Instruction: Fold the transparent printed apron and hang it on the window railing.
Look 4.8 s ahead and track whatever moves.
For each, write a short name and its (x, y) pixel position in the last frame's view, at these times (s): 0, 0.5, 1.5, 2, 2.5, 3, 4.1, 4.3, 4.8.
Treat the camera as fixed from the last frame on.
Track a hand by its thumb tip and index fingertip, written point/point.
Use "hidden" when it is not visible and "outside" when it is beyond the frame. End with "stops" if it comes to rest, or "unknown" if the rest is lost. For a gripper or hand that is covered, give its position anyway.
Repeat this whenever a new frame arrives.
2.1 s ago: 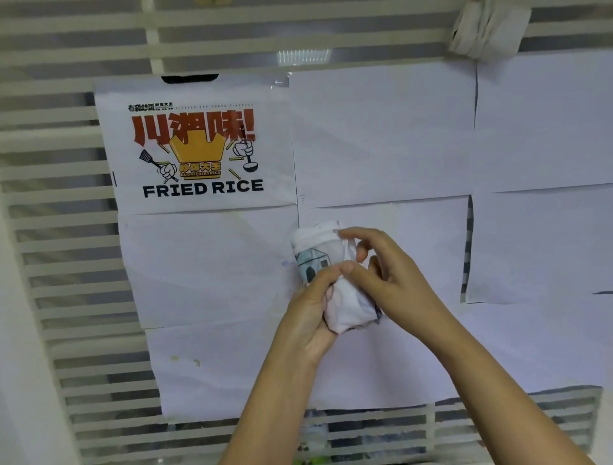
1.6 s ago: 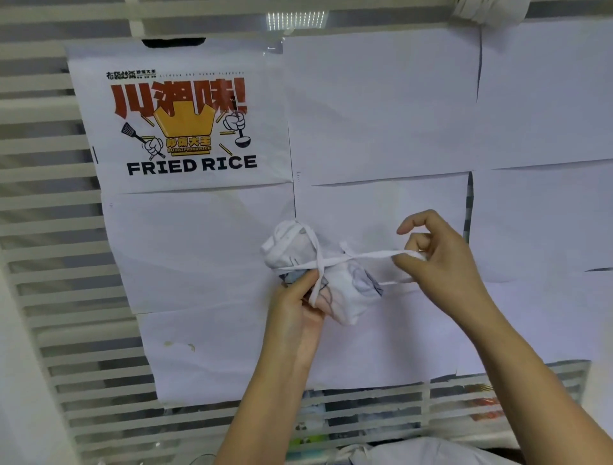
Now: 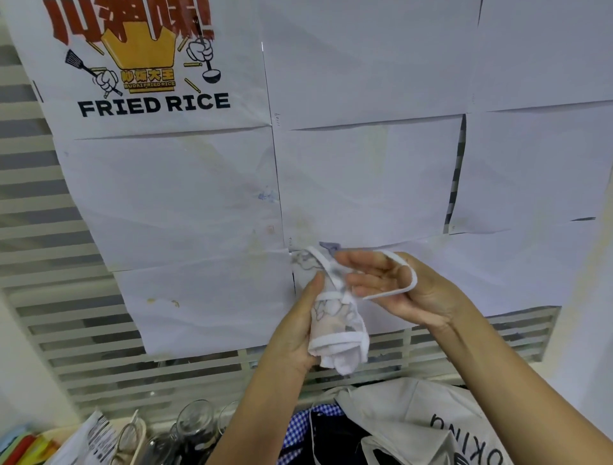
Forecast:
transparent printed apron with white trim: (333, 312) (333, 316) (339, 310) (361, 304) (364, 319) (344, 336) (319, 240) (326, 232) (299, 76)
left hand: (341, 276)/(353, 284) (326, 280)/(357, 293) (327, 278)/(335, 281) (363, 282)/(345, 257) (380, 316)/(372, 283) (356, 336)/(347, 331) (310, 235)/(304, 218) (307, 231)/(303, 206) (278, 65)/(280, 46)
right hand: (387, 250)/(339, 244) (381, 265)/(385, 279) (379, 256)/(353, 249) (427, 224)/(405, 220) (359, 315)/(355, 280) (344, 320)/(348, 300) (342, 219)/(326, 182) (333, 175)/(308, 175) outside/(281, 1)

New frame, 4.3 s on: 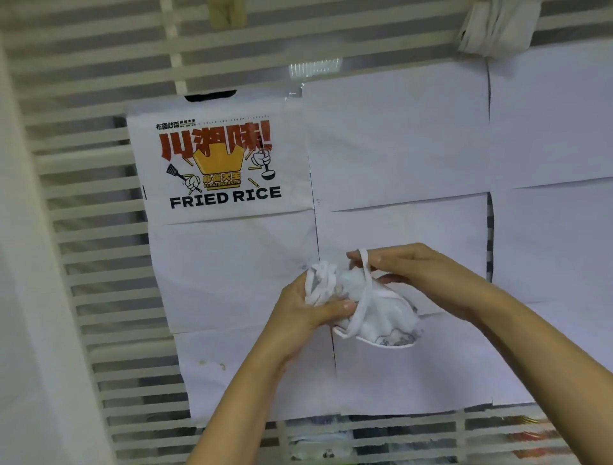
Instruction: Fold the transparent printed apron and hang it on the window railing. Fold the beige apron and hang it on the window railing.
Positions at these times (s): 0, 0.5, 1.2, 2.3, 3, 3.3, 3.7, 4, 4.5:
transparent printed apron with white trim: (364, 305) (338, 179) (237, 63) (229, 69) (213, 66) (230, 68) (230, 68) hidden hidden
left hand: (347, 305)/(342, 281) (322, 175)/(324, 161) (214, 57)/(206, 57) (212, 74)/(208, 71) (205, 87)/(204, 87) (211, 151)/(201, 149) (276, 361)/(258, 370) outside outside
right hand: (369, 256)/(347, 255) (339, 125)/(324, 132) (232, 7)/(236, 27) (235, 13)/(234, 18) outside (276, 84)/(290, 82) (345, 336)/(346, 338) outside outside

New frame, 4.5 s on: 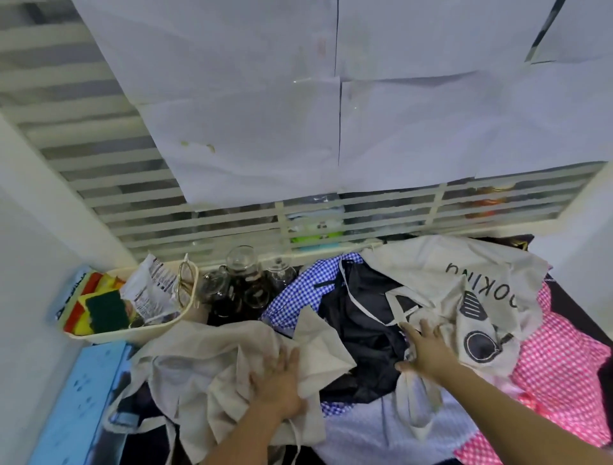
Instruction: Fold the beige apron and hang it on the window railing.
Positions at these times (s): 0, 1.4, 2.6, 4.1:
beige apron with COOKING and utensil print: (465, 302) hidden outside (497, 344)
right hand: (393, 364)/(402, 319) outside outside (473, 290)/(496, 288)

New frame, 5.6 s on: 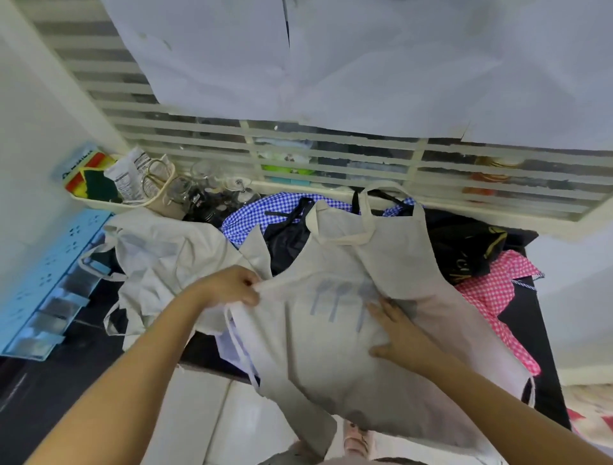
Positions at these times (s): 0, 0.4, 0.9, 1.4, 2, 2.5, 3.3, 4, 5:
beige apron with COOKING and utensil print: (364, 336) (360, 335) (358, 333) (366, 336) (348, 342) (343, 354) (337, 350) (336, 347) (320, 374)
left hand: (258, 303)/(258, 300) (307, 295)/(291, 269) (315, 346)/(304, 296) (321, 332)/(306, 296) (265, 324)/(260, 311) (227, 383)/(222, 389) (332, 401)/(318, 336) (344, 385)/(318, 316) (336, 442)/(329, 459)
right hand: (368, 346)/(370, 294) (388, 312)/(382, 299) (353, 247)/(361, 262) (397, 198)/(388, 200) (361, 404)/(376, 366) (368, 381)/(387, 342) (433, 339)/(439, 321) (456, 381)/(451, 387) outside

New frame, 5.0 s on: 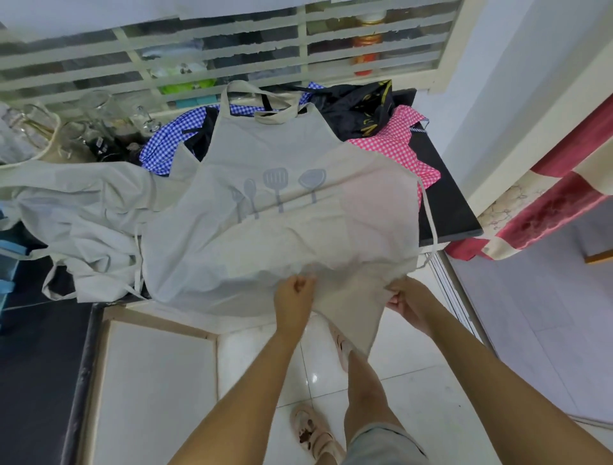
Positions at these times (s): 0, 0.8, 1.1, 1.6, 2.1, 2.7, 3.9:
beige apron with COOKING and utensil print: (283, 235) (282, 251) (283, 251) (279, 253) (280, 256) (292, 272) (317, 271)
left hand: (314, 278)/(312, 291) (322, 334)/(328, 337) (323, 343)/(319, 344) (297, 346)/(292, 347) (278, 340)/(305, 339) (229, 402)/(219, 392) (258, 256)/(251, 229)
right hand: (383, 290)/(378, 279) (358, 394)/(353, 353) (358, 335)/(349, 334) (367, 359)/(359, 325) (354, 390)/(343, 341) (399, 384)/(397, 395) (374, 247)/(402, 225)

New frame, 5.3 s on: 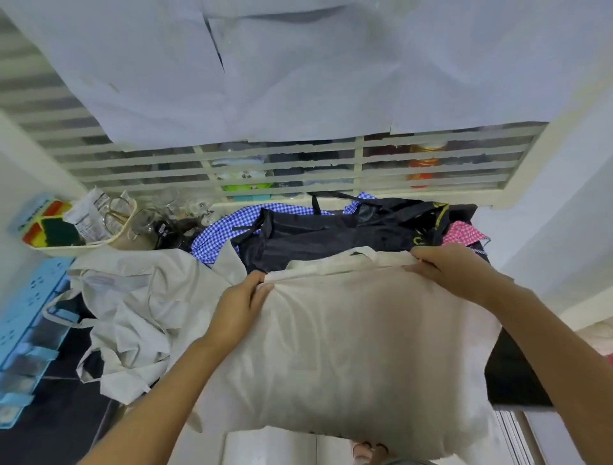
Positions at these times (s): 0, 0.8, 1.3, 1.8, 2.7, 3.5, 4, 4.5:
beige apron with COOKING and utensil print: (350, 345) (355, 301) (344, 294) (349, 298) (331, 287) (312, 283) (314, 281) (325, 285)
left hand: (272, 281)/(261, 294) (293, 251)/(287, 250) (301, 236)/(299, 241) (311, 235)/(307, 238) (291, 220)/(290, 217) (386, 311)/(359, 294) (402, 325)/(366, 295) (396, 339)/(372, 300)
right hand: (406, 265)/(423, 274) (370, 219)/(376, 221) (394, 185)/(397, 185) (400, 240)/(407, 240) (385, 211)/(387, 212) (412, 263)/(422, 268) (432, 332)/(446, 315) (506, 343)/(501, 341)

